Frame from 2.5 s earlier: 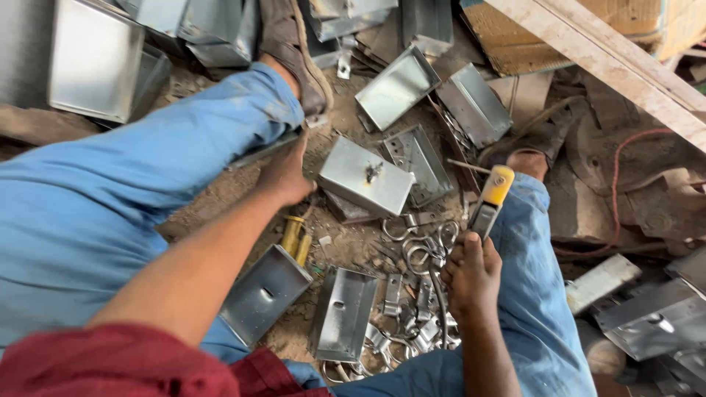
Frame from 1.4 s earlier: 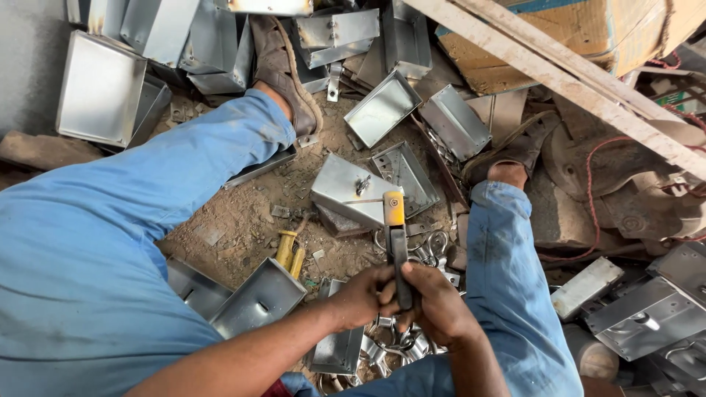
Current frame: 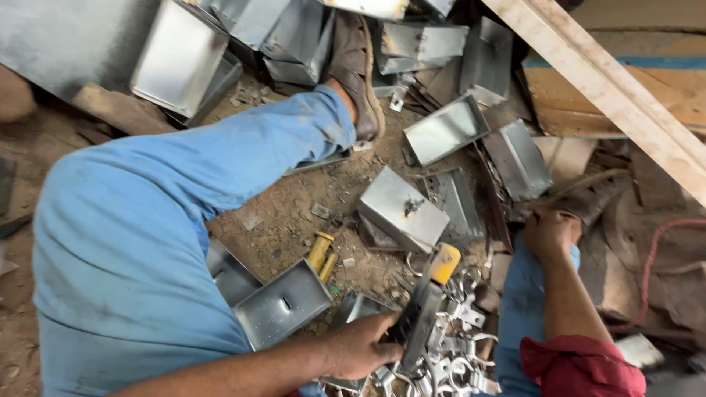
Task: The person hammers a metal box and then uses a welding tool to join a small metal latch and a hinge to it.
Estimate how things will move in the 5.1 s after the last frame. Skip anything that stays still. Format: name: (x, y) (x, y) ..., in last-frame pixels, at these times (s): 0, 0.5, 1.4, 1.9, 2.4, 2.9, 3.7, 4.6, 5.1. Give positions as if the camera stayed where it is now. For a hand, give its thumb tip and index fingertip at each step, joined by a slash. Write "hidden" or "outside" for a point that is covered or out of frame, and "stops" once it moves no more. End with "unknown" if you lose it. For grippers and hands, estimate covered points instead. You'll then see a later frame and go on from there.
yellow and black welding electrode holder: (425, 303) (461, 267) (473, 305) (425, 294) (422, 293) (420, 287) (470, 312) (466, 317) (506, 320)
small metal latch tab with a hole: hidden (499, 262) hidden hidden hidden hidden (388, 255) (375, 233) (366, 206)
left hand: (406, 356)/(414, 325) (457, 325)/(443, 303) (436, 359)/(426, 284) (404, 299)/(418, 311) (398, 301)/(417, 304) (398, 288)/(416, 299) (396, 256)/(404, 260) (375, 233)/(374, 226) (368, 213)/(362, 210)
right hand: (529, 215)/(532, 207) (514, 275)/(511, 258) (444, 323)/(439, 317) (404, 332)/(410, 308) (402, 328)/(438, 301) (442, 341)/(424, 331) (471, 340)/(473, 314) (512, 333)/(480, 330) (535, 348)/(519, 335)

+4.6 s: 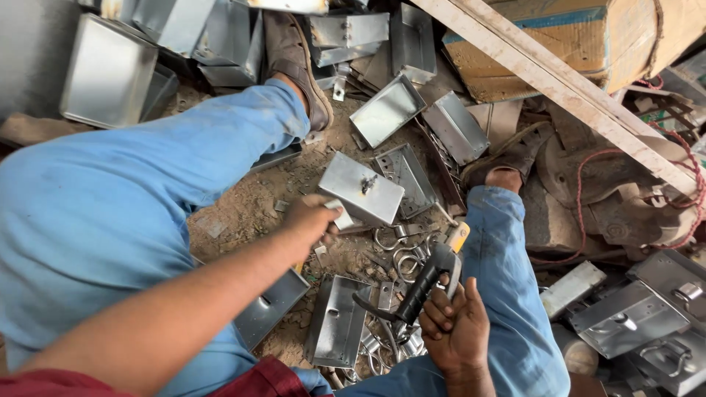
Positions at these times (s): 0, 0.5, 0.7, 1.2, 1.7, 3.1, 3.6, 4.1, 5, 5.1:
yellow and black welding electrode holder: (432, 273) (467, 267) (494, 250) (415, 263) (462, 294) (452, 230) (418, 221) (406, 206) (387, 212) (388, 212)
small metal latch tab with a hole: (339, 214) (326, 192) (330, 192) (328, 194) (330, 203) hidden (331, 203) stops
left hand: (338, 214)/(337, 208) (329, 198)/(323, 196) (332, 201)/(330, 203) (324, 202)/(325, 204) (326, 211)/(329, 211) (402, 310)/(397, 311) (329, 211)/(327, 217) (327, 211)/(328, 211) stops
right hand: (474, 278)/(446, 281) (493, 286)/(479, 277) (508, 268)/(486, 271) (426, 280)/(414, 271) (452, 314)/(446, 311) (441, 237)/(435, 235) (416, 246)/(404, 247) (387, 243)/(379, 243) (374, 242)/(373, 243) (374, 242)/(378, 240)

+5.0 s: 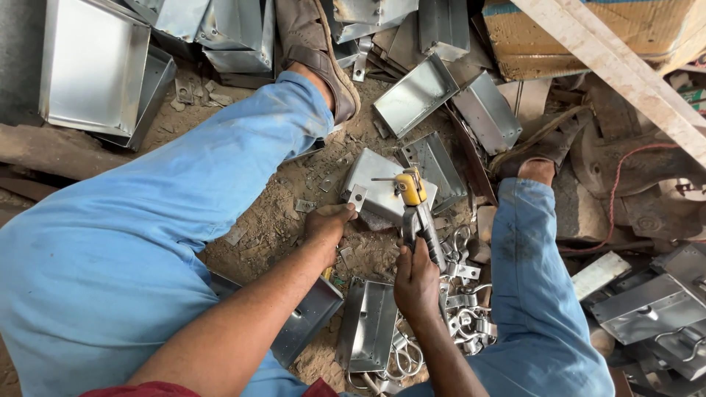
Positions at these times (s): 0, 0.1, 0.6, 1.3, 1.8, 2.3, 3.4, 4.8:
yellow and black welding electrode holder: (419, 215) (420, 214) (414, 214) (411, 213) (410, 214) (407, 217) (405, 218) (413, 217)
right hand: (407, 248)/(404, 248) (407, 247)/(408, 243) (400, 241)/(402, 237) (397, 241)/(399, 241) (397, 242)/(397, 246) (392, 243)/(395, 245) (389, 244)/(392, 248) (398, 246)/(398, 244)

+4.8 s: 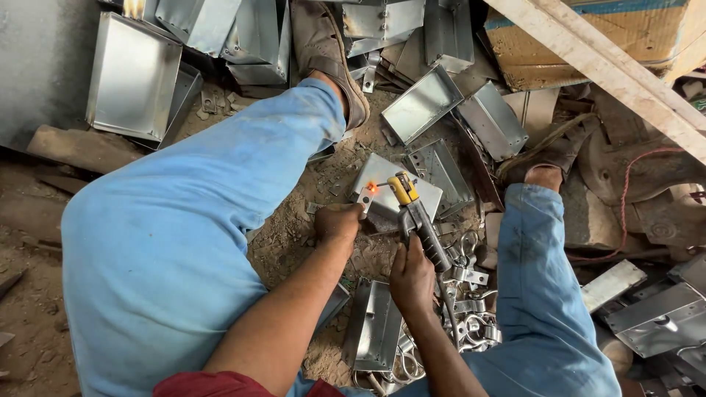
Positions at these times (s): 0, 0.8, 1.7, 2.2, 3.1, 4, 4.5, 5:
yellow and black welding electrode holder: (418, 218) (414, 220) (430, 214) (416, 222) (421, 225) (427, 225) (417, 229) (415, 238)
left hand: (361, 208)/(356, 210) (361, 210)/(359, 211) (360, 208)/(359, 212) (362, 208)/(360, 210) (375, 195)/(372, 197) (361, 207)/(359, 210) (374, 230)/(372, 236) (416, 291)/(384, 281)
right hand: (404, 247)/(404, 245) (399, 246)/(399, 251) (412, 242)/(412, 241) (400, 247)/(400, 253) (402, 252)/(404, 241) (407, 251)/(414, 244) (399, 254)/(404, 248) (394, 264)/(395, 266)

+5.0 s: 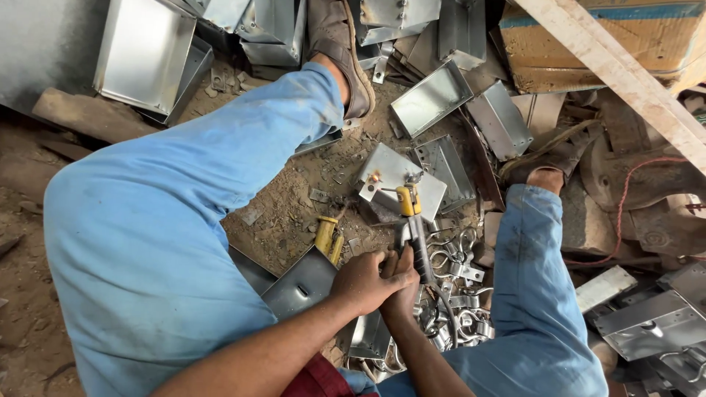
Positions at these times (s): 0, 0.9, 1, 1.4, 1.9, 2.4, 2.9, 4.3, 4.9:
yellow and black welding electrode holder: (416, 230) (416, 229) (425, 226) (417, 230) (416, 229) (416, 229) (422, 217) (409, 213) (421, 212)
left hand: (416, 280)/(385, 270) (416, 293)/(392, 263) (416, 294)/(394, 259) (414, 292)/(390, 260) (412, 287)/(393, 257) (414, 288)/(393, 263) (423, 282)/(401, 246) (412, 267)/(398, 247) (418, 274)/(404, 243)
right hand: (394, 255)/(394, 257) (395, 248)/(407, 243) (403, 249)/(398, 256) (396, 255)/(395, 259) (396, 252)/(398, 248) (395, 254)/(397, 259) (403, 243)/(407, 240) (394, 241)/(396, 230) (404, 239)/(406, 240)

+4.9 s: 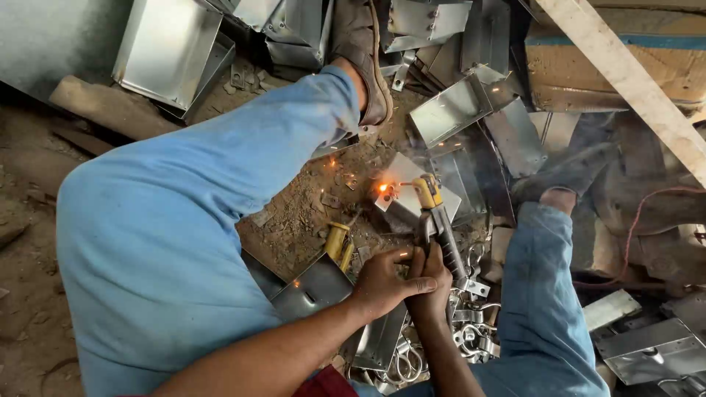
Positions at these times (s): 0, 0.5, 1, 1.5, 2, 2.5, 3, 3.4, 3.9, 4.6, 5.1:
yellow and black welding electrode holder: (438, 224) (424, 221) (423, 221) (455, 222) (542, 240) (531, 254) (453, 229) (433, 212) (428, 213) (429, 214) (450, 211)
left hand: (434, 287)/(419, 254) (426, 277)/(416, 257) (424, 275)/(409, 255) (427, 277)/(422, 263) (390, 293)/(407, 277) (414, 324)/(419, 301) (398, 341)/(407, 335) (398, 347)/(411, 341) (399, 361)/(415, 349) (395, 353)/(414, 343) (399, 357)/(414, 345)
right hand: (419, 250)/(420, 251) (409, 248)/(412, 252) (408, 249)/(413, 230) (433, 248)/(431, 251) (530, 267)/(517, 264) (524, 279)/(509, 277) (444, 255)/(443, 251) (421, 238)/(428, 230) (415, 240)/(421, 231) (414, 241)/(419, 230) (430, 235)/(431, 232)

